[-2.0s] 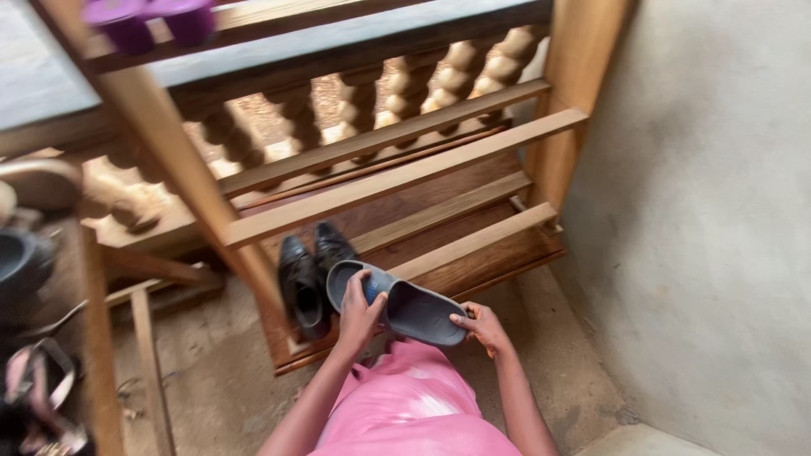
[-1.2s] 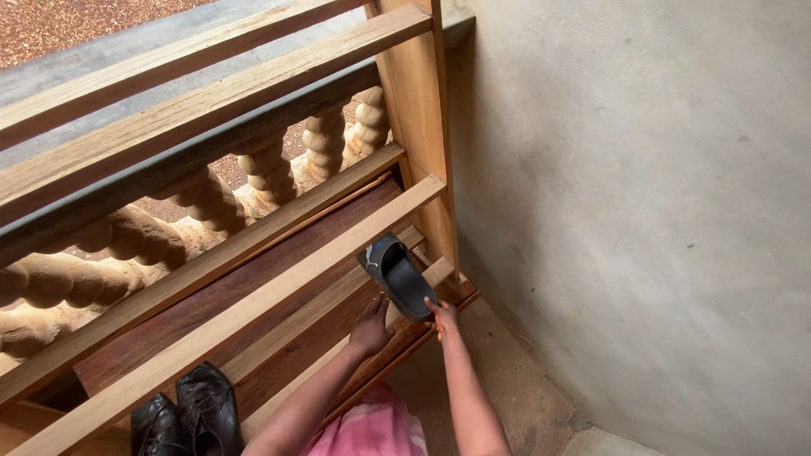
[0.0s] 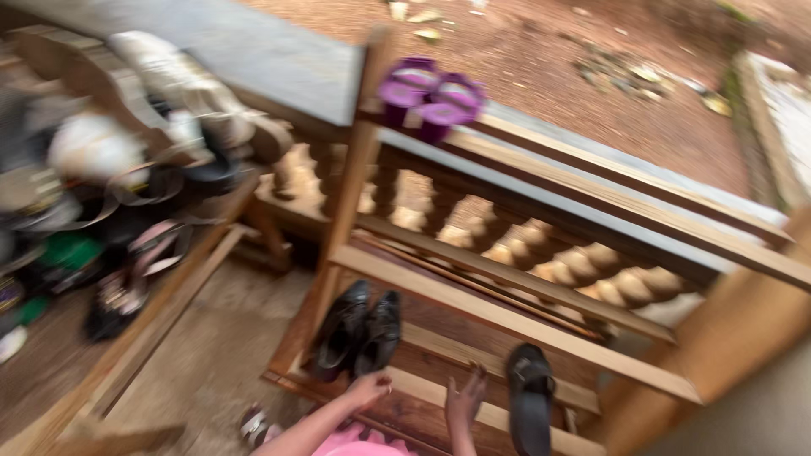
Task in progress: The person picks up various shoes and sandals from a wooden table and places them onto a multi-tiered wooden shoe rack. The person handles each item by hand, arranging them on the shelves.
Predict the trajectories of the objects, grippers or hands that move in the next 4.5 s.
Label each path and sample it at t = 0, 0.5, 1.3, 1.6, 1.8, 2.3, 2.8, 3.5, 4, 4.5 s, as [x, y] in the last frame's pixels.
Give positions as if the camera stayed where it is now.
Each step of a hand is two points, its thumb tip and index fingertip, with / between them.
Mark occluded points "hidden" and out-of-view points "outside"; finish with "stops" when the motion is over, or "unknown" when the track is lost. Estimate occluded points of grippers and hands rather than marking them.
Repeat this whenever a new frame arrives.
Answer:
black slide sandal: hidden outside outside outside outside outside [261, 287] [486, 455] [603, 453] [592, 420]
left hand: [397, 386]/[396, 378] [220, 354]/[228, 340] outside outside outside outside [193, 385]/[240, 326] outside [533, 444]/[533, 441] [534, 420]/[520, 407]
right hand: [450, 369]/[484, 355] [224, 359]/[215, 338] outside outside outside outside [318, 364]/[309, 333] outside outside outside

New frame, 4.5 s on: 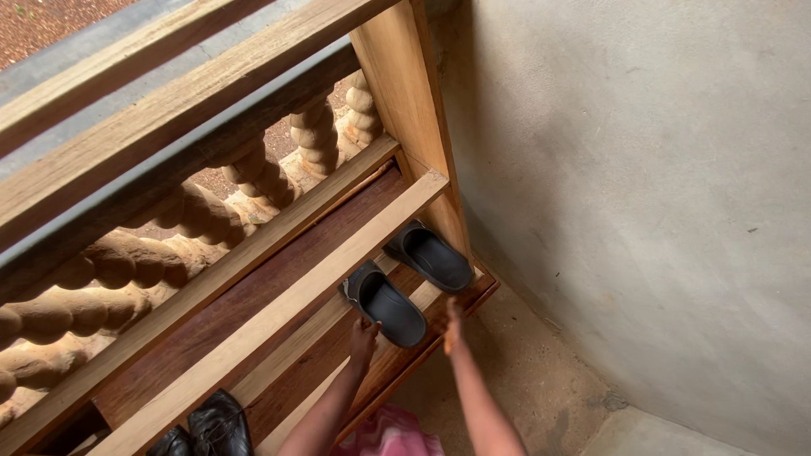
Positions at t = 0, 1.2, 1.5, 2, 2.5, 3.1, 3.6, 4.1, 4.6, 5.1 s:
left hand: [382, 317]/[372, 315] outside outside outside outside outside outside outside outside outside
right hand: [447, 294]/[457, 299] [283, 434]/[284, 415] outside outside outside outside outside outside outside outside

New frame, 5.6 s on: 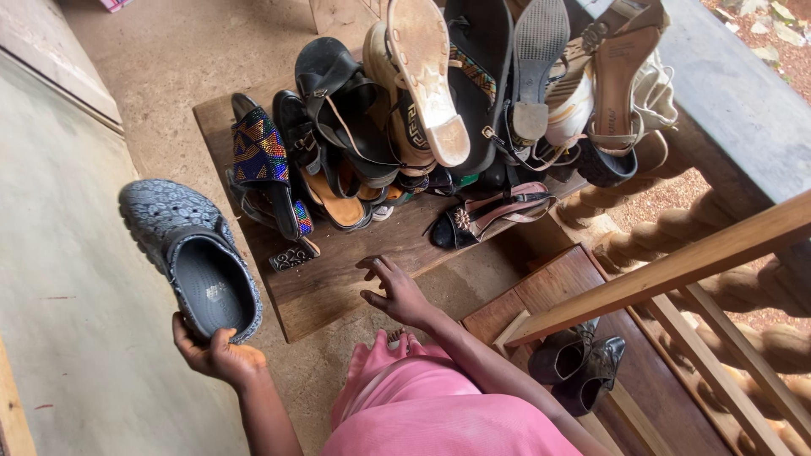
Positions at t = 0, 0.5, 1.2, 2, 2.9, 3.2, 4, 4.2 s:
speckled dark clog: [193, 260] [269, 165] [693, 323] outside outside outside outside outside
left hand: [229, 333]/[179, 311] [294, 308]/[239, 251] [612, 407]/[604, 338] outside outside outside outside outside
right hand: [360, 296]/[357, 264] [407, 288]/[408, 258] [612, 422]/[660, 390] outside outside outside outside outside

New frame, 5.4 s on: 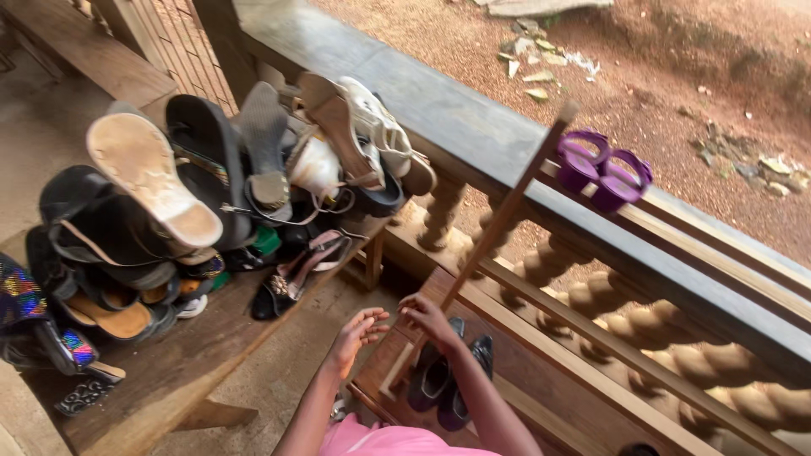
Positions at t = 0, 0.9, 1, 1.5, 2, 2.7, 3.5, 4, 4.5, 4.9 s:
speckled dark clog: [379, 198] [400, 181] [402, 179] [390, 131] [361, 50] [452, 44] [442, 203] [446, 267] [557, 453] outside
tan heeled sandal: [340, 127] [344, 112] [343, 108] [313, 90] [323, 100] [358, 106] [357, 120] stops
left hand: [369, 317]/[381, 310] [393, 191]/[405, 158] [384, 185]/[403, 156] [375, 149]/[382, 121] [380, 151]/[379, 118] [397, 161]/[382, 141] [394, 157]/[389, 150] [396, 244]/[407, 244] [490, 416]/[494, 419] outside
right hand: [404, 308]/[401, 303] [413, 184]/[416, 186] [417, 184]/[425, 181] [416, 142]/[427, 127] [405, 99]/[400, 64] [474, 146]/[482, 138] [461, 285]/[472, 271] [474, 352]/[491, 329] outside outside

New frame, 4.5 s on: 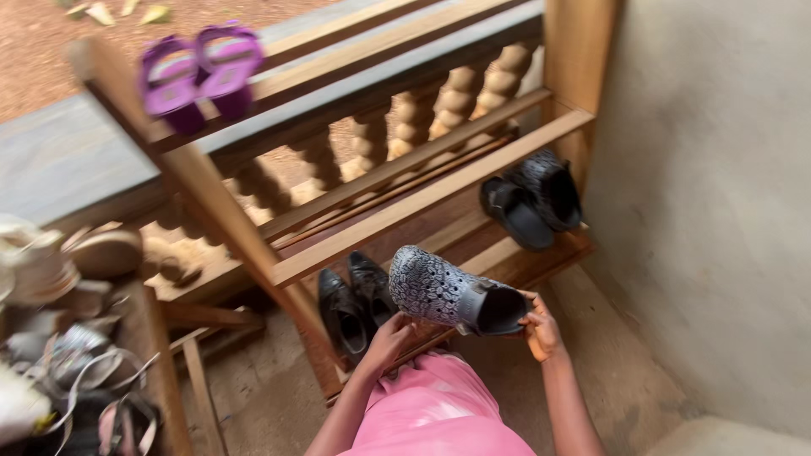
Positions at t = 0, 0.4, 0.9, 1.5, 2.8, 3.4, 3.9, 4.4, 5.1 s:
speckled dark clog: [456, 295] [511, 240] [533, 214] stops
white lace-up sneaker: [32, 263] [32, 263] [32, 263] [32, 263] [32, 263] [32, 263] [12, 231] [28, 221] [49, 198]
left hand: [412, 324]/[417, 319] [497, 285]/[496, 278] [536, 236]/[519, 223] [526, 231]/[515, 223] [343, 326]/[349, 321] [221, 412]/[226, 394] [204, 450]/[210, 428] [187, 451]/[197, 421] [128, 378]/[135, 342]
right hand: [524, 318]/[518, 294] [552, 282]/[561, 266] [565, 241]/[577, 229] [564, 237]/[575, 231] [337, 327]/[333, 323] [178, 338]/[147, 331] [99, 272]/[75, 228] [60, 232]/[83, 214] [96, 200]/[108, 191]

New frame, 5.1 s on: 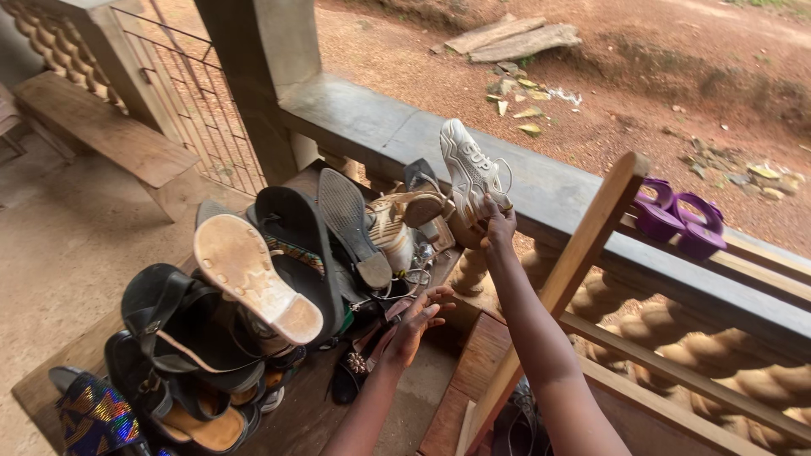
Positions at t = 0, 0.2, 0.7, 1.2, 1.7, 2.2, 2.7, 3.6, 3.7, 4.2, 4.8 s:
white lace-up sneaker: [473, 175] [493, 188] [655, 392] outside outside outside outside hidden hidden hidden hidden
tan heeled sandal: [419, 208] [419, 208] [419, 208] [419, 208] [419, 208] [419, 208] [419, 208] [429, 228] [425, 215] [404, 197] [418, 187]
white sneaker with ribbed sole: [392, 236] [392, 236] [392, 236] [392, 236] [392, 236] [392, 236] [392, 236] [392, 236] [392, 236] [392, 236] [377, 201]
left hand: [436, 308]/[447, 290] [450, 311]/[460, 292] [558, 400]/[569, 393] outside outside outside outside/[550, 455] [428, 330]/[428, 308] [441, 298]/[439, 276] [398, 244]/[408, 211] [428, 216]/[394, 176]
right hand: [489, 196]/[495, 196] [518, 234]/[520, 230] [686, 453]/[691, 443] outside outside outside outside [422, 252]/[452, 220] [420, 227]/[449, 198] [424, 209]/[424, 192] [433, 206]/[434, 191]

